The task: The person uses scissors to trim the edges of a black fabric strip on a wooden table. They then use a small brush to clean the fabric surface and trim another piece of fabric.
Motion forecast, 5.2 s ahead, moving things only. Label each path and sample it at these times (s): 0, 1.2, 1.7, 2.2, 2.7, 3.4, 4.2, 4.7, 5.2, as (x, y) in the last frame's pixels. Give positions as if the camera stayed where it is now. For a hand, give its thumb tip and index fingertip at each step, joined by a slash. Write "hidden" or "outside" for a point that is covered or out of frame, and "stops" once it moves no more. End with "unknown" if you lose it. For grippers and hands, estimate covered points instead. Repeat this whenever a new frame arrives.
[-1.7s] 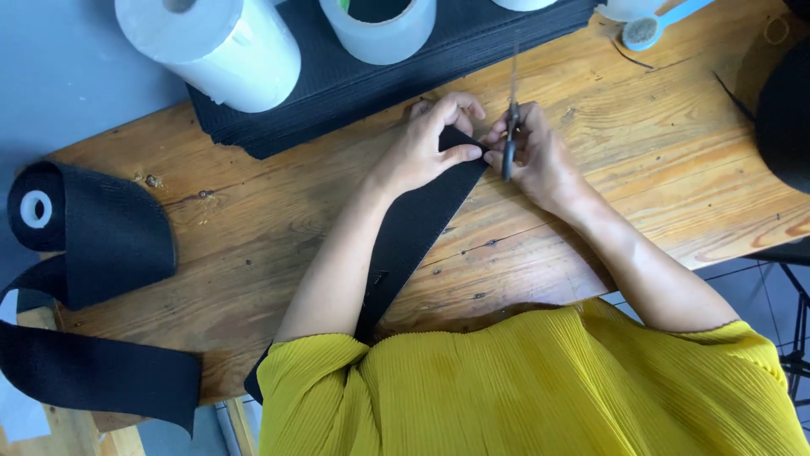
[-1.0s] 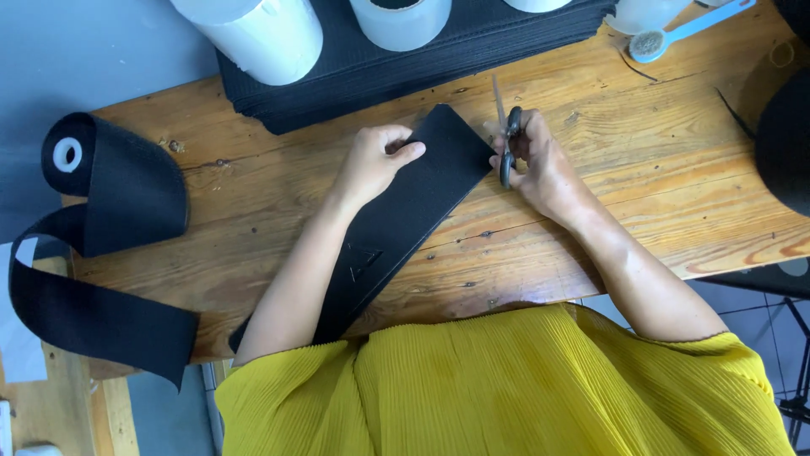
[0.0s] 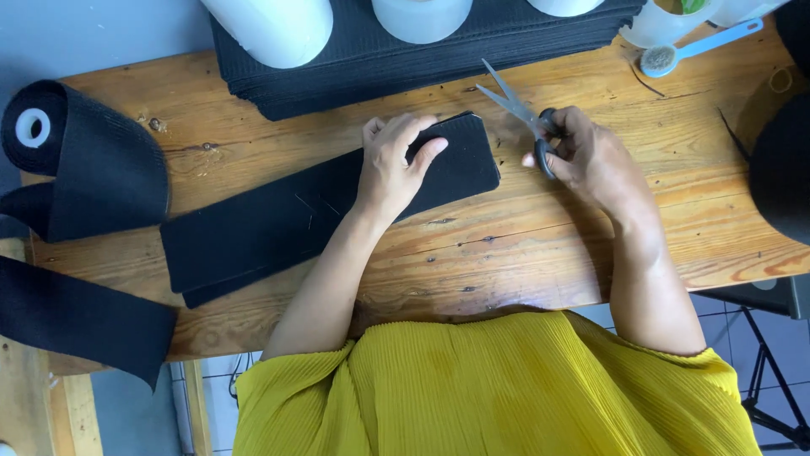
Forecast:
black-handled scissors: (530, 120) (515, 148) (517, 143) (509, 148) (549, 123) (577, 118) (572, 127) stops
left hand: (446, 139)/(436, 122) (447, 150)/(439, 136) (448, 151)/(439, 138) (447, 150)/(438, 139) (445, 148)/(440, 131) (443, 143)/(440, 127) (440, 140)/(443, 127) (442, 142)/(442, 132) (439, 148)/(439, 141)
right hand: (529, 158)/(545, 137) (527, 187)/(538, 158) (522, 186)/(543, 147) (525, 184)/(533, 157) (566, 152)/(579, 126) (595, 147)/(621, 122) (591, 161)/(600, 143) (508, 164)/(500, 159) (508, 173)/(505, 173)

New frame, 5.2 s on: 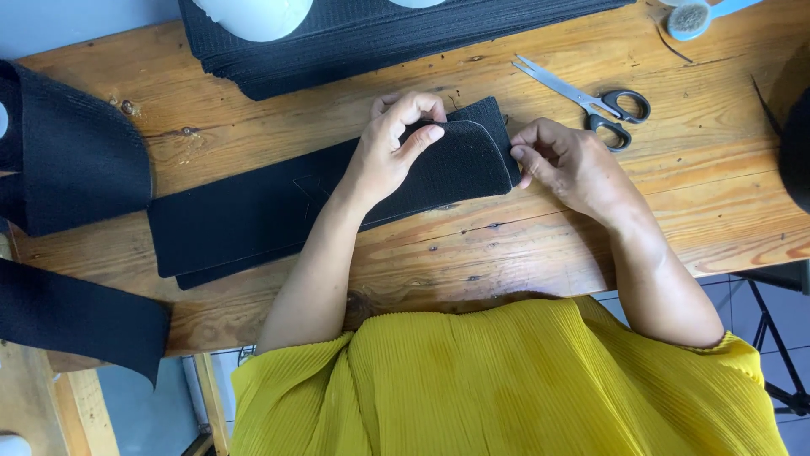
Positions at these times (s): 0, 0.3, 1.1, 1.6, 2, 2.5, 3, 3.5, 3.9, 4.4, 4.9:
layered black fabric strips with cut-out logo: (327, 193) (323, 192) (324, 193) (323, 194) (324, 194) (331, 197) (405, 158) (453, 134) (449, 112) (459, 97) (466, 94)
left hand: (441, 129)/(441, 122) (440, 124)/(439, 119) (439, 118)/(436, 110) (441, 121)/(439, 112) (446, 124)/(443, 114) (448, 120)/(437, 83) (372, 158)/(368, 126) (308, 200)/(315, 156) (282, 163)/(283, 131) (265, 142)/(263, 119) (259, 139)/(263, 130)
right hand: (517, 155)/(513, 154) (514, 155)/(511, 156) (513, 153)/(515, 157) (513, 151)/(516, 154) (510, 151)/(513, 155) (480, 124)/(495, 111) (547, 77)/(545, 58) (604, 48)/(619, 47) (615, 40)/outside (632, 34)/(630, 15) (640, 31)/(646, 3)

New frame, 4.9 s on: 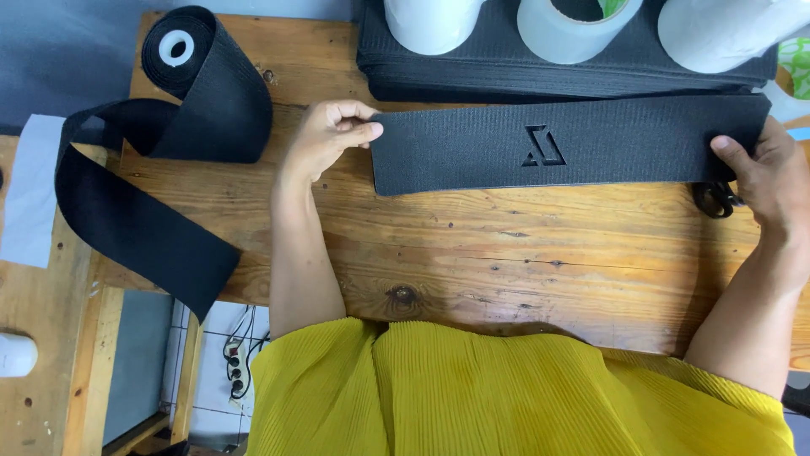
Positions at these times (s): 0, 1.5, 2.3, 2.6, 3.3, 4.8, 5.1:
small blue brush: (799, 133) (799, 133) (799, 133) (789, 135) (693, 137) (576, 144) (587, 211)
layered black fabric strips with cut-out logo: (561, 144) (517, 195) (509, 168) (501, 119) (446, 92) (453, 106) (452, 108)
left hand: (382, 130)/(385, 125) (476, 206)/(477, 155) (460, 178)/(458, 151) (442, 142)/(429, 127) (390, 120)/(376, 144) (401, 125)/(420, 107) (403, 126)/(418, 106)
right hand: (718, 136)/(726, 115) (677, 185)/(670, 172) (760, 145)/(742, 124) (791, 164)/(781, 131) (685, 142)/(716, 115) (577, 157)/(569, 139) (597, 220)/(573, 201)

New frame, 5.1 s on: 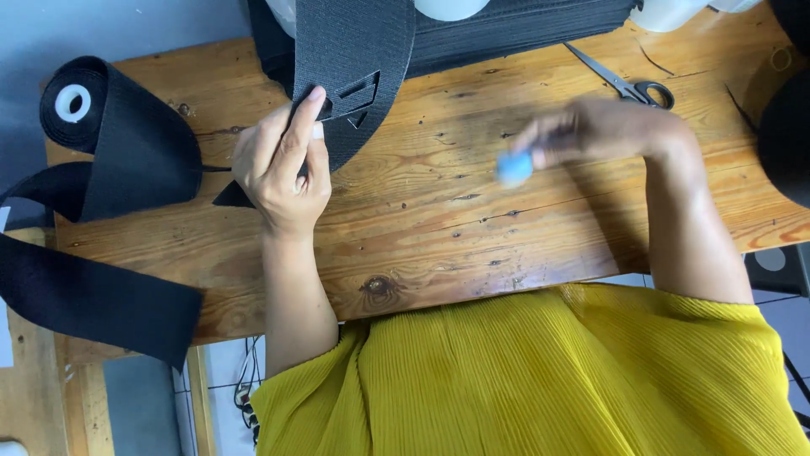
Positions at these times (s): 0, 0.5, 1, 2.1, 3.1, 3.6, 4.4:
small blue brush: (525, 158) (546, 179) (471, 140) (565, 80) (535, 70) (547, 178) (474, 76)
left hand: (311, 120)/(317, 95) (316, 125)/(322, 99) (320, 125)/(330, 97) (326, 123)/(333, 104) stops
right hand: (535, 163)/(510, 153) (559, 171)/(536, 177) (480, 131)/(478, 146) (581, 77)/(575, 89) (539, 73)/(534, 66) (552, 170)/(532, 180) (482, 82)/(466, 70)

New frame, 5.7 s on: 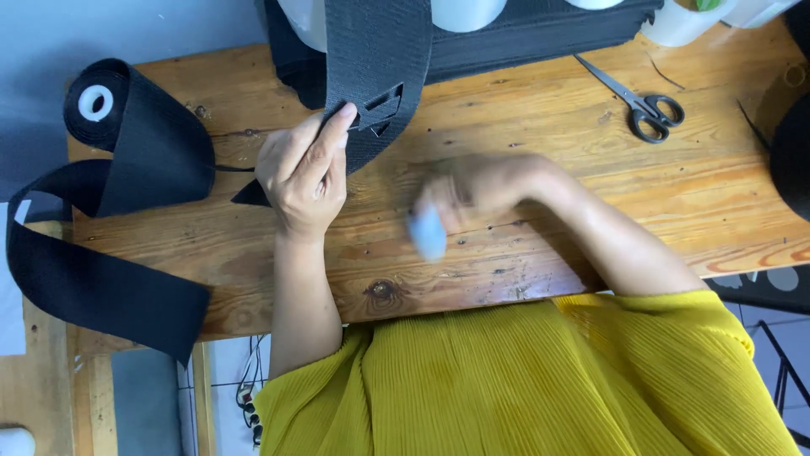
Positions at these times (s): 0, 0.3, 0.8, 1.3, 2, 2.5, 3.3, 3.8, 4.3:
small blue brush: (433, 222) (408, 147) (466, 82) (503, 77) (546, 71) (541, 86) (551, 58) (575, 71) (567, 68)
left hand: (337, 128)/(353, 108) (328, 128)/(340, 109) (334, 140)/(349, 124) (328, 135)/(341, 122) (333, 135)/(343, 123) (335, 136)/(345, 122) stops
right hand: (440, 211)/(415, 218) (412, 154)/(397, 143) (476, 95)/(459, 74) (434, 120)/(435, 130) (560, 85)/(543, 66) (553, 93)/(549, 82) (568, 67)/(549, 52) (590, 72)/(585, 63) (583, 71)/(580, 64)

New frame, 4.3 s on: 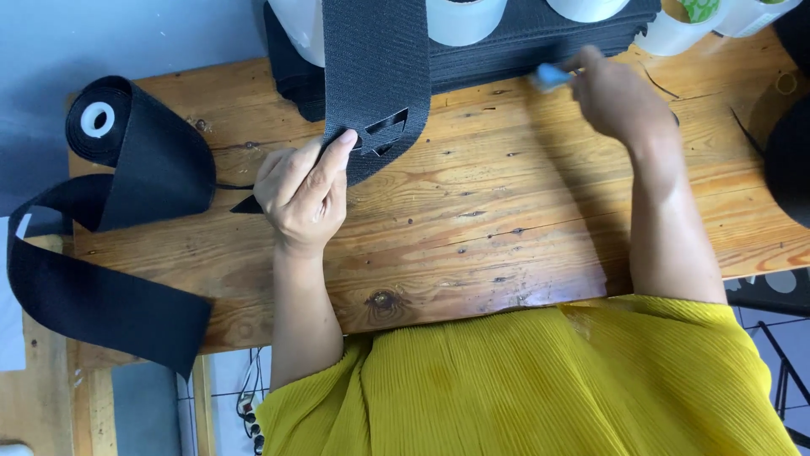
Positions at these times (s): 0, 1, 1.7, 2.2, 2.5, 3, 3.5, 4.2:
small blue brush: (561, 76) (500, 90) (501, 163) (515, 190) (534, 90) (446, 226) (563, 96) (605, 68)
right hand: (576, 78)/(573, 72) (513, 89)/(498, 82) (523, 147)/(509, 162) (529, 192)/(510, 196) (542, 87)/(526, 80) (449, 212)/(426, 212) (575, 91)/(567, 92) (614, 77)/(608, 64)

